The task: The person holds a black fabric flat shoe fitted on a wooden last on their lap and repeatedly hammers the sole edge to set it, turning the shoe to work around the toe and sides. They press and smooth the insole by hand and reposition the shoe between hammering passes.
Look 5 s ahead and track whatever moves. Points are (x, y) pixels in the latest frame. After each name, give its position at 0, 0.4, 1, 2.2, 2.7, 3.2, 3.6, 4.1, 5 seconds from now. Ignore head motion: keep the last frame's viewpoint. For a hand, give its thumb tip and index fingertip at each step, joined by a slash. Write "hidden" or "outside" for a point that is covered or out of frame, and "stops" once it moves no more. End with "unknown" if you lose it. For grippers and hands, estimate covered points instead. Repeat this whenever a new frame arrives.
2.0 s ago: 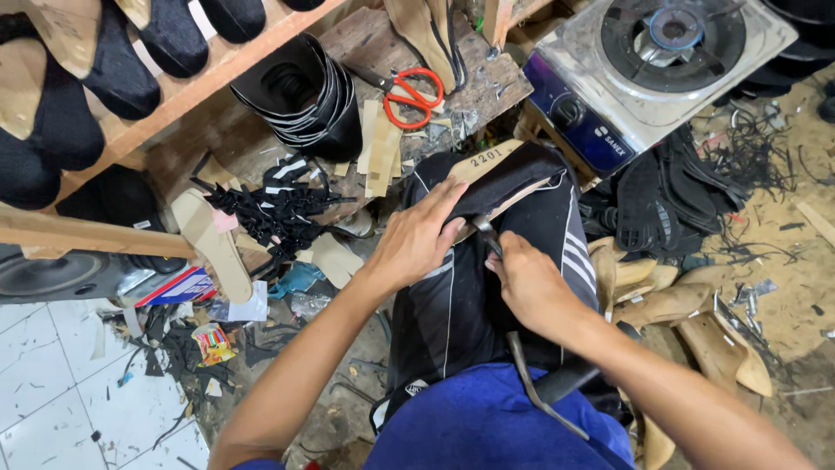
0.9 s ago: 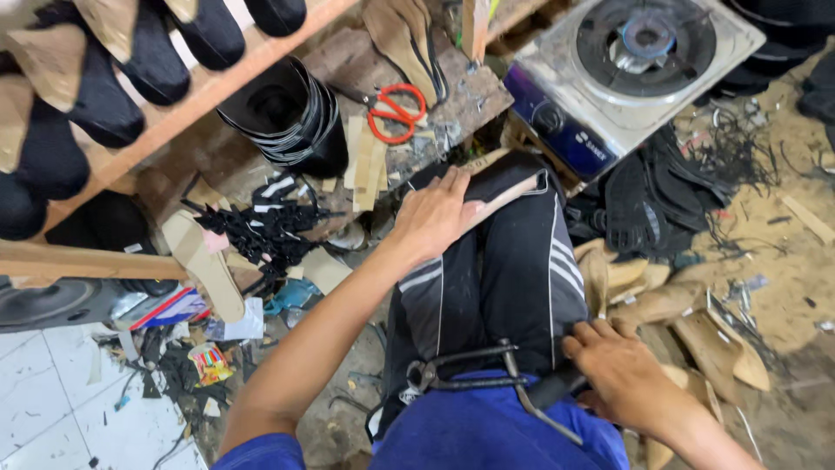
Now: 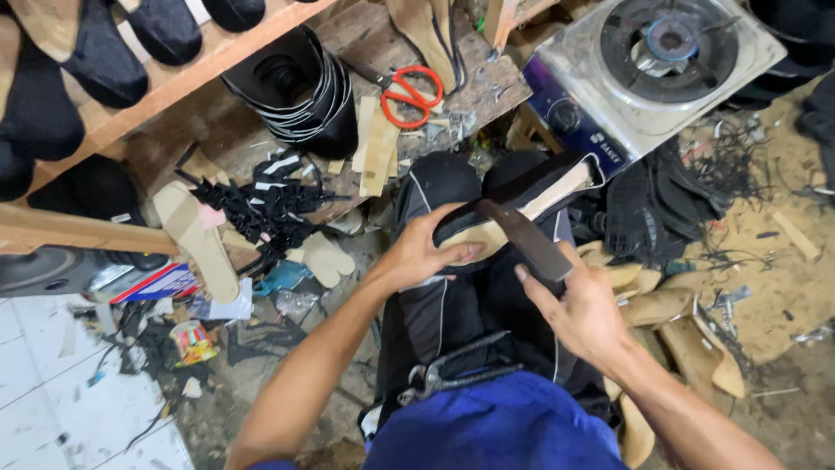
black shoe on wooden last: (515, 209) (516, 204) (514, 201) (515, 201) (520, 209) (532, 226) (504, 219) (482, 211) (488, 262)
cobbler's hammer with black handle: (535, 248) (519, 271) (580, 243) (513, 254) (497, 309) (583, 366) stops
left hand: (474, 250)/(470, 202) (463, 253)/(453, 217) (472, 248)/(467, 210) (472, 246)/(464, 206) (478, 262)/(472, 206) (448, 236)/(485, 204) (443, 219)/(471, 193) (425, 209)/(514, 210) (498, 279)/(482, 217)
right hand: (527, 281)/(544, 274) (502, 284)/(514, 269) (554, 259)/(561, 248) (510, 275)/(527, 262) (512, 327)/(523, 300) (615, 251)/(627, 217) (545, 278)/(551, 257) (550, 307)/(534, 284) (509, 293)/(523, 252)

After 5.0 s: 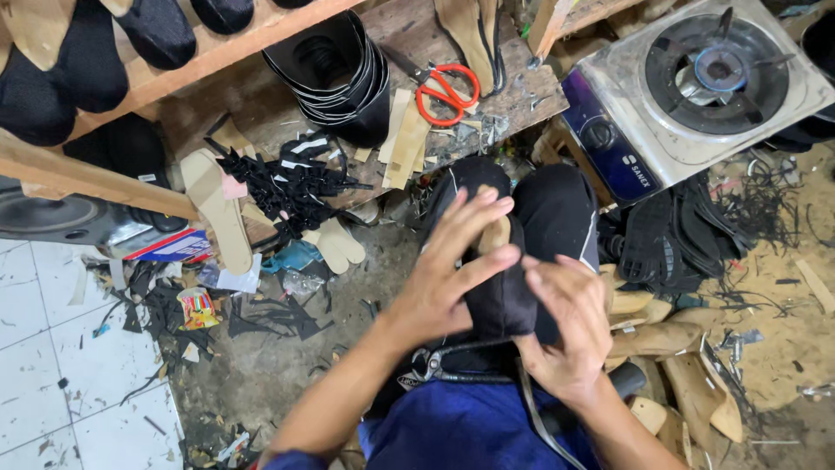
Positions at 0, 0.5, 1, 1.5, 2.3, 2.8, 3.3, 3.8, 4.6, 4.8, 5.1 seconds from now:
black shoe on wooden last: (500, 277) (513, 302) (575, 237) (765, 20) (750, 18) (783, 23) (517, 267) (499, 265) (512, 281) (508, 274) (492, 251)
metal lasting pincers: (450, 366) (450, 366) (450, 366) (450, 366) (450, 366) (450, 366) (450, 366) (430, 386) (582, 302) (584, 308) (532, 285)
left hand: (507, 295)/(501, 231) (483, 157)/(518, 190) (493, 160)/(521, 154) (473, 173)/(488, 170) (463, 173)/(480, 169) (472, 181)/(489, 177) (463, 161)/(494, 163) (497, 154)/(511, 183) (519, 190)/(535, 223) (513, 185)/(530, 216) (485, 161)/(505, 192)
right hand: (516, 310)/(537, 271) (558, 327)/(474, 314) (633, 255)/(553, 238) (720, 83)/(823, 9) (731, 87)/outside (737, 91)/outside (569, 264)/(498, 271) (452, 409)/(453, 377) (570, 329)/(564, 311) (556, 301)/(570, 317) (518, 273)/(525, 259)

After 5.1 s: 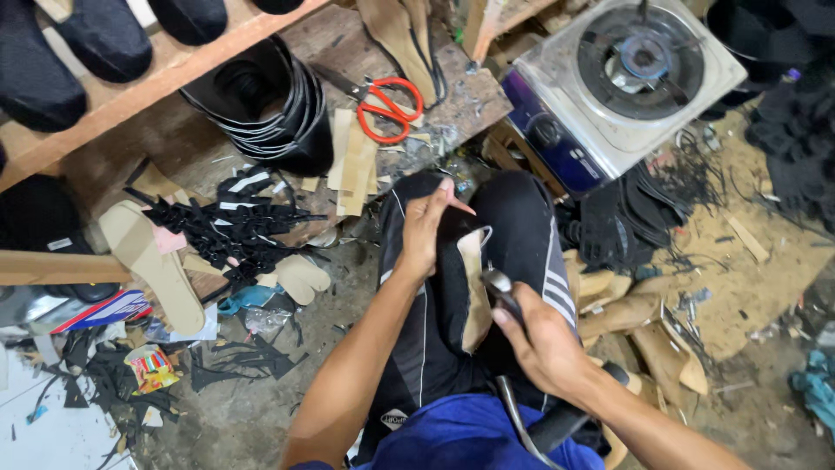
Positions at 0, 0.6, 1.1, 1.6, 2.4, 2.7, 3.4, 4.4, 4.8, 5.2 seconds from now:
black shoe on wooden last: (465, 279) (470, 258) (480, 301) (498, 315) (494, 297) (490, 297) (499, 291) (500, 287) stops
metal lasting pincers: (506, 298) (487, 91) (548, 305) (555, 305) (538, 283) (537, 261) (536, 258) (533, 247) (544, 246) (536, 246)
left hand: (444, 188)/(468, 216) (456, 167)/(480, 193) (472, 208)/(497, 236) (502, 223)/(518, 253) (498, 207)/(509, 235) (495, 198)/(503, 229) (508, 192)/(503, 224) (509, 184)/(507, 210) stops
right hand: (496, 306)/(501, 289) (484, 106)/(495, 102) (539, 333)/(524, 321) (546, 333)/(562, 344) (537, 300)/(548, 312) (541, 294)/(552, 288) (578, 281)/(573, 271) (578, 262)/(576, 253) (602, 265)/(593, 251) (596, 273)/(583, 248)

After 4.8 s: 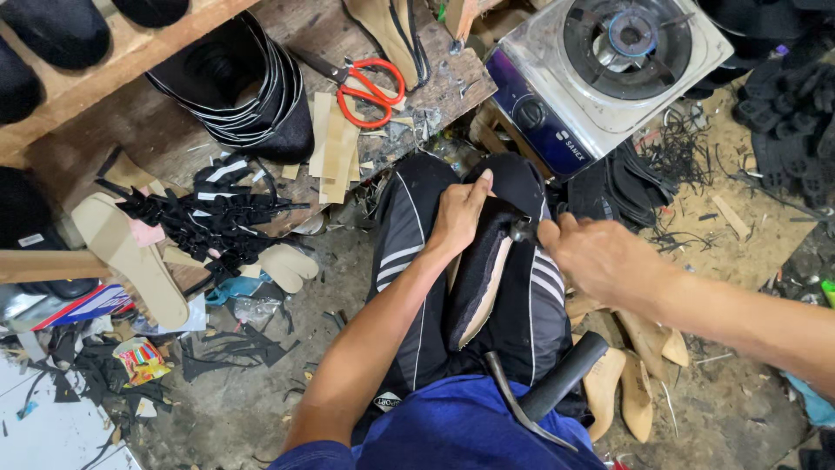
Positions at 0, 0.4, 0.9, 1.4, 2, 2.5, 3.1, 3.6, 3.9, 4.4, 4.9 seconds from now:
black shoe on wooden last: (480, 274) (483, 274) (487, 275) (484, 281) (487, 283) (487, 272) (467, 291) (452, 286) (462, 308) (454, 299) (452, 277)
metal lasting pincers: (524, 231) (519, 229) (530, 234) (542, 238) (580, 268) (562, 267) (526, 264) (491, 363) (513, 385) (493, 337) (484, 311)
left hand: (488, 175)/(490, 206) (487, 173)/(488, 202) (495, 177)/(498, 204) (493, 181)/(501, 213) (493, 182)/(505, 214) (488, 165)/(505, 202) (430, 214)/(458, 249) (386, 218)/(422, 256) (413, 245)/(443, 283) (402, 232)/(431, 268) (408, 210)/(434, 241)
right hand: (575, 251)/(566, 238) (571, 259)/(557, 235) (572, 267)/(559, 239) (561, 271)/(566, 249) (550, 267)/(568, 277) (542, 275)/(550, 279) (493, 291)/(508, 256) (496, 383)/(489, 379) (518, 395)/(493, 388) (475, 358)/(480, 350) (488, 337)/(506, 318)

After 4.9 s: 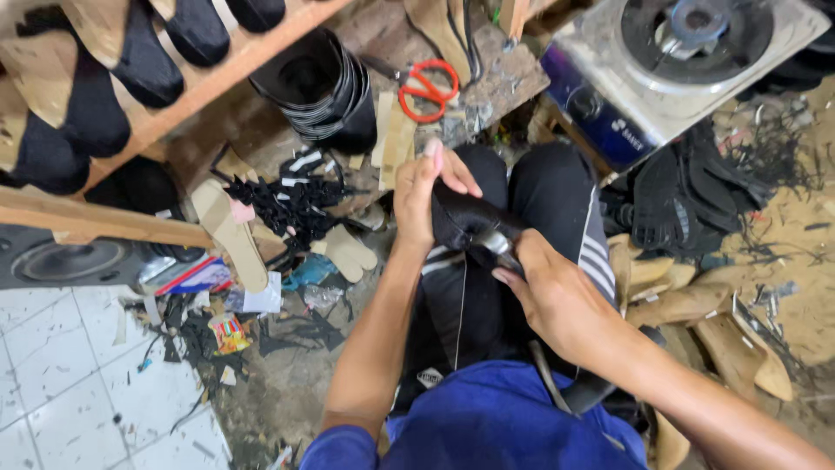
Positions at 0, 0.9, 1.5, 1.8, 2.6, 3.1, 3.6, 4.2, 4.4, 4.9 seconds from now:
black shoe on wooden last: (472, 222) (478, 251) (485, 257) (476, 261) (477, 268) (473, 267) (479, 267) (465, 260) (446, 223) (520, 193)
metal lasting pincers: (501, 253) (490, 274) (486, 284) (489, 292) (484, 306) (475, 307) (482, 304) (463, 303) (476, 361) (476, 361)
cobbler's hammer with black handle: (584, 389) (584, 389) (584, 389) (584, 389) (584, 389) (584, 389) (584, 389) (584, 389) (584, 389) (590, 348)
left hand: (431, 156)/(458, 191) (431, 185)/(456, 223) (438, 199)/(460, 232) (421, 204)/(446, 239) (421, 216)/(439, 248) (416, 217)/(434, 253) (427, 212)/(443, 250) (398, 204)/(416, 235) (342, 174)/(361, 199) (426, 144)/(441, 165)
right hand: (504, 278)/(522, 260) (527, 298)/(529, 290) (535, 319)/(537, 305) (499, 319)/(525, 306) (494, 330)/(519, 319) (491, 328)/(507, 316) (496, 331)/(518, 327) (473, 334)/(485, 325) (528, 374)/(523, 348) (620, 364)/(595, 325)

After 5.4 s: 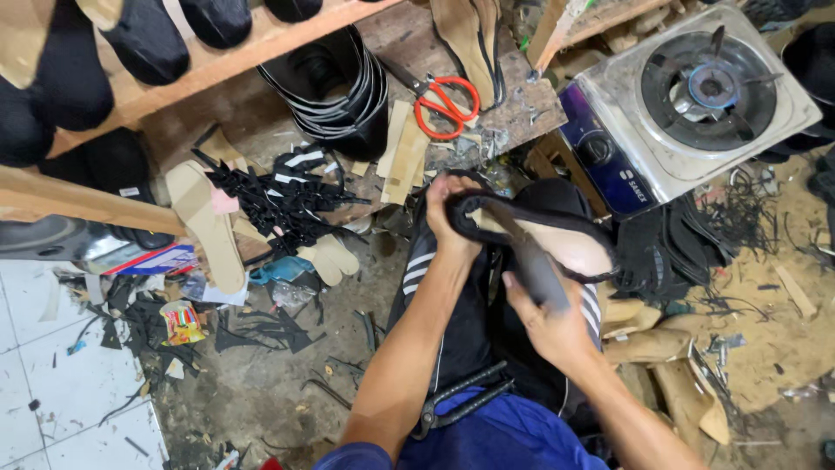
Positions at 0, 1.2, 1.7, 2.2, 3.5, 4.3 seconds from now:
black shoe on wooden last: (532, 238) (527, 240) (504, 278) (519, 287) (517, 288) (518, 295)
cobbler's hammer with black handle: (532, 264) (579, 266) (608, 301) (608, 287) (607, 302) (578, 294)
left hand: (441, 175)/(457, 197) (445, 176)/(464, 198) (502, 169)/(511, 196) (544, 177)/(545, 202) stops
right hand: (514, 278)/(529, 280) (526, 271)/(538, 272) (568, 318)/(574, 322) (586, 307)/(600, 301) (581, 303)/(592, 295) (551, 301)/(571, 303)

